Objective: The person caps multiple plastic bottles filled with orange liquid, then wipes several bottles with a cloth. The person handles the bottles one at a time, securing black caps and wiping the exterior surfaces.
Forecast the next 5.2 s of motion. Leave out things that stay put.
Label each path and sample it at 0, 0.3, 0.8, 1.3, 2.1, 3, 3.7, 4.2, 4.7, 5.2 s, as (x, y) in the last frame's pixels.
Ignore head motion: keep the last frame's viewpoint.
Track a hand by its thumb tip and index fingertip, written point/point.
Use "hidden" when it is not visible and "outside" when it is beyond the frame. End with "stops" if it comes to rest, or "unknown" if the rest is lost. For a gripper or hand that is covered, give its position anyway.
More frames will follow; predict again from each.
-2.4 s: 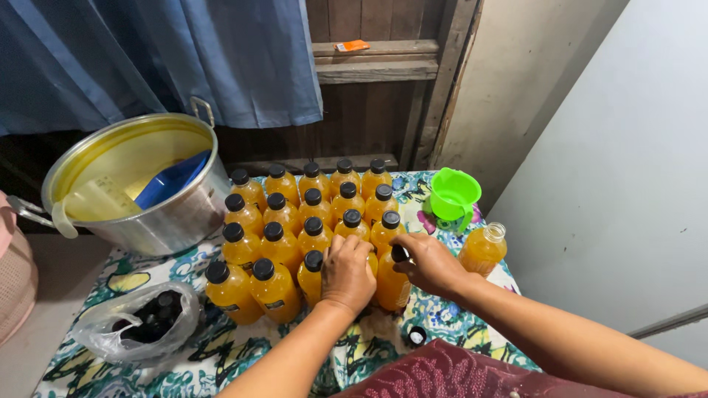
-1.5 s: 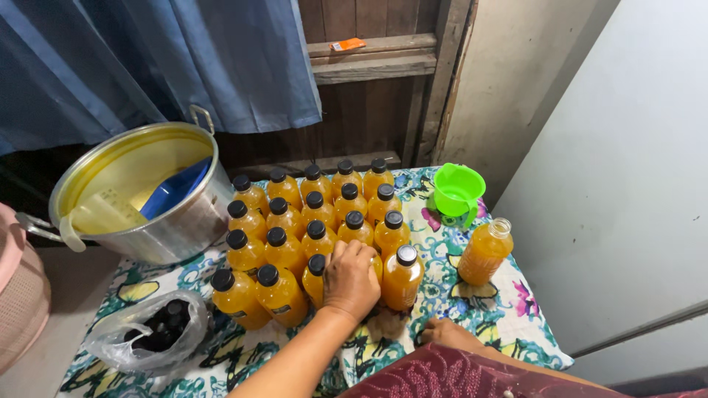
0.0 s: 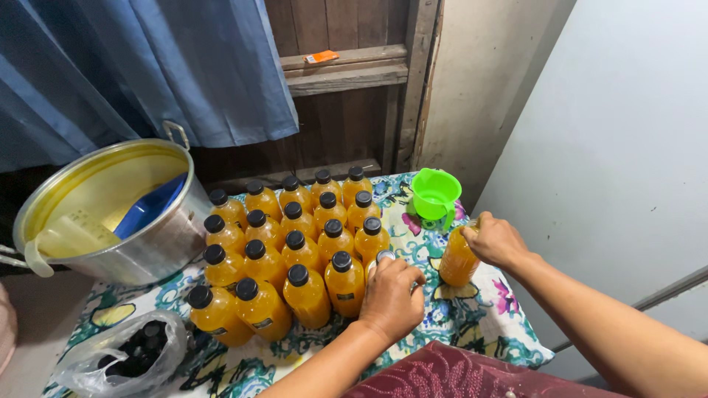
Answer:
plastic bottle of orange liquid: (459, 258) (435, 279) (423, 296) (422, 296) (421, 301) (420, 303) (420, 300) (422, 304) stops
black bottle cap: hidden hidden hidden (426, 270) (423, 280) (424, 281) (422, 277) (423, 279) (418, 279) (430, 284)
left hand: (419, 288)/(420, 286) (424, 293)/(420, 269) (419, 306)/(414, 272) (416, 305)/(412, 273) (423, 306)/(411, 284) (427, 308)/(413, 282) (423, 305)/(410, 273) (423, 306)/(413, 273) (420, 307)/(408, 282) (404, 311)/(402, 278)
right hand: (463, 227)/(483, 225) (440, 255)/(456, 251) (419, 282)/(424, 264) (424, 283)/(427, 271) (426, 291)/(416, 275) (429, 290)/(414, 276) (425, 291)/(416, 259) (429, 293)/(417, 271) (416, 292)/(410, 273) (421, 299)/(416, 273)

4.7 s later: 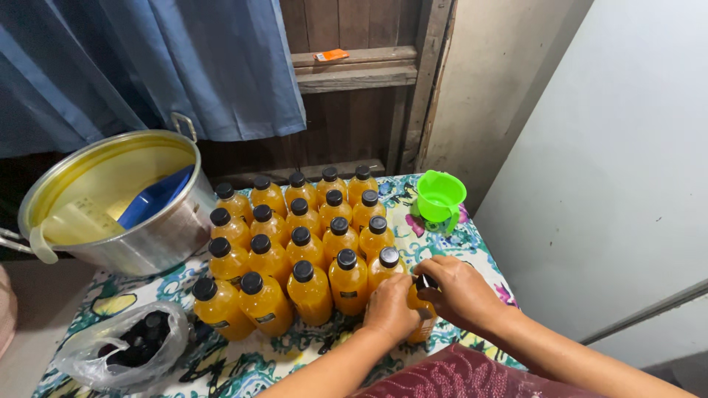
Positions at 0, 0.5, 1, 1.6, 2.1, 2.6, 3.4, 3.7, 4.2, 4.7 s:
plastic bottle of orange liquid: (421, 310) (425, 312) (423, 264) (408, 258) stops
black bottle cap: (425, 283) (436, 288) (434, 238) (412, 230) (410, 234) stops
large metal pot holding a jug and blue tray: (117, 205) (117, 205) (117, 205) (117, 205) (117, 205) (117, 205) (117, 205) (128, 202) (141, 203) (142, 208)
left hand: (425, 311)/(414, 286) (409, 314)/(408, 281) (389, 315)/(392, 286) (364, 317)/(365, 295) (319, 273)/(321, 272) (230, 273)/(234, 252) (103, 258)/(104, 250) (53, 224)/(58, 232) (45, 216)/(66, 219) (48, 230)/(60, 237)
right hand: (423, 296)/(417, 276) (427, 303)/(423, 277) (425, 252)/(426, 233) (403, 245)/(405, 222) (364, 220)/(352, 206) (256, 244)/(240, 232) (139, 252)/(146, 247) (177, 217)/(179, 226) (190, 209)/(187, 210) (202, 219)/(205, 225)

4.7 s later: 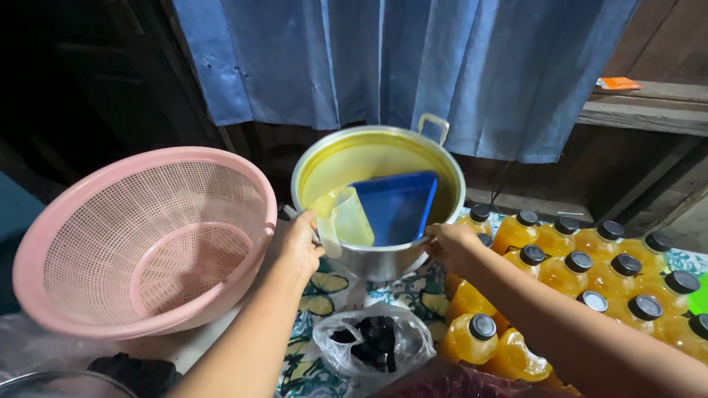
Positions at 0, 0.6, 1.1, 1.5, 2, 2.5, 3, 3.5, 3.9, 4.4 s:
large metal pot holding a jug and blue tray: (378, 202) (314, 110) (160, 130) (125, 179) (145, 226) (150, 233) (157, 238) (140, 246) stops
clear plastic bag of black caps: (374, 344) (374, 344) (374, 344) (374, 344) (374, 344) (374, 344) (376, 354) (364, 314) (356, 304) (350, 308)
left hand: (314, 206)/(317, 214) (210, 146)/(207, 153) (33, 184)/(31, 203) (15, 246)/(12, 258) (60, 289)/(56, 294) (77, 292)/(73, 294) (88, 282)/(66, 295) (347, 295)/(351, 291) (354, 324)/(344, 300) outside
right hand: (429, 228)/(429, 234) (400, 148)/(392, 155) (279, 162)/(273, 168) (244, 192)/(236, 204) (241, 221)/(236, 235) (279, 261)/(276, 265) (378, 343)/(381, 317) (367, 277)/(382, 240) (383, 277)/(386, 255) (310, 305)/(306, 278)

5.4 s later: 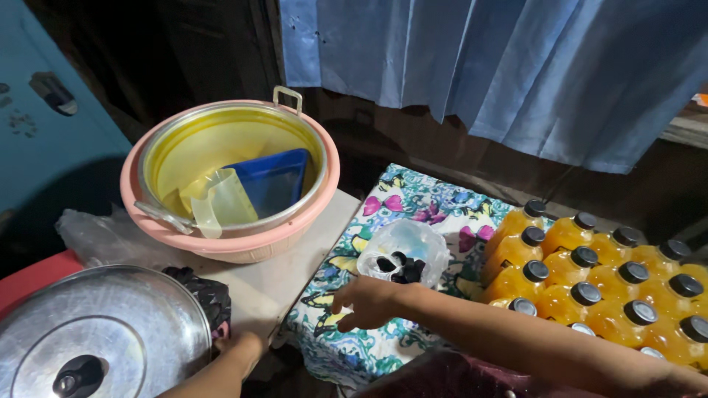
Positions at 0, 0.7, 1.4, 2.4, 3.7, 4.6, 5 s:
round metal pot lid: (94, 348) (94, 348) (112, 365) outside (216, 158) (237, 166) (237, 166)
pink cloth: (221, 332) (221, 332) (221, 332) (221, 332) (221, 332) (250, 314) (251, 311)
purple cloth: (241, 347) (241, 347) (241, 347) (241, 347) (241, 347) (241, 347) (201, 351)
left hand: (259, 327)/(232, 327) (234, 290)/(237, 284) (159, 314)/(132, 313) (108, 204)/(116, 202) (165, 144)/(176, 140) (248, 354)/(248, 317) (260, 325)/(248, 312)
right hand: (340, 331)/(333, 314) (320, 320)/(317, 307) (318, 319)/(315, 307) (282, 305)/(278, 292) (314, 303)/(315, 301) (295, 319)/(294, 315) (295, 320)/(295, 317)

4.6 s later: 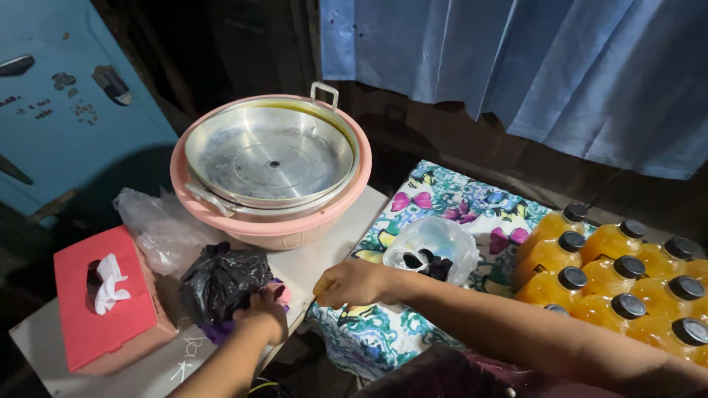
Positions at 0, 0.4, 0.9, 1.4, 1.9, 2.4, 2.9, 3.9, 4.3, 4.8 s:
pink cloth: (280, 293) (281, 292) (258, 268) (250, 242) (249, 236) (233, 229) (239, 214) (407, 253) (424, 214) (374, 186)
purple cloth: (227, 325) (235, 323) (273, 314) (289, 288) (290, 283) (284, 275) (283, 256) (445, 270) (470, 233) (479, 208)
left hand: (275, 334)/(277, 299) (287, 308)/(277, 295) (253, 266)/(248, 267) (224, 244)/(224, 240) (223, 240)/(223, 239) (212, 235)/(213, 229) (213, 205)/(231, 186) (386, 235)/(398, 234) (394, 191)/(401, 170) (354, 145)/(363, 142)
right hand: (321, 304)/(320, 300) (321, 304)/(322, 302) (321, 293)/(320, 290) (320, 288)/(316, 284) (318, 277)/(316, 267) (297, 266)/(294, 262) (308, 199)/(289, 235) (426, 214)/(418, 204) (461, 185)/(452, 175) (524, 164)/(516, 153)

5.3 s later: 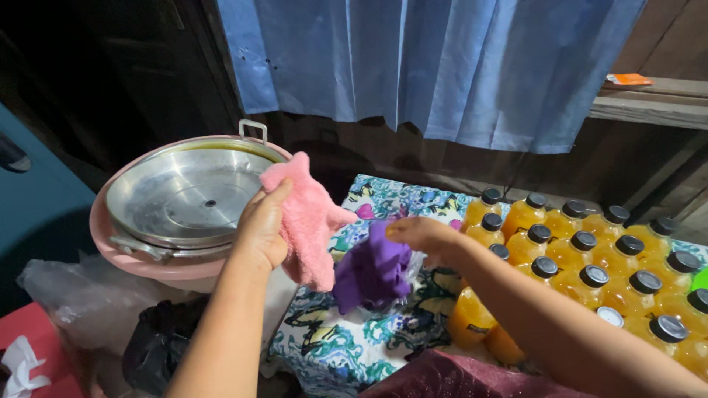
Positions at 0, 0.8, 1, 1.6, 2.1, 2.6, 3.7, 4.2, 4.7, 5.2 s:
plastic bottle of orange liquid: hidden (613, 362) (613, 362) (613, 362) (613, 362) (621, 357) outside (683, 268) (678, 263) outside
pink cloth: (306, 221) (466, 224) (495, 232) (684, 284) (666, 361) (681, 371) outside outside outside outside
left hand: (287, 179)/(292, 173) (455, 188)/(462, 197) (492, 173)/(515, 183) (666, 247)/(678, 240) (593, 302)/(583, 291) (609, 324)/(607, 319) outside outside outside outside
right hand: (387, 227)/(383, 221) (514, 171)/(498, 183) (546, 192)/(538, 183) (694, 248)/(674, 239) (648, 329)/(638, 305) (648, 323)/(643, 318) outside outside outside outside/(688, 260)

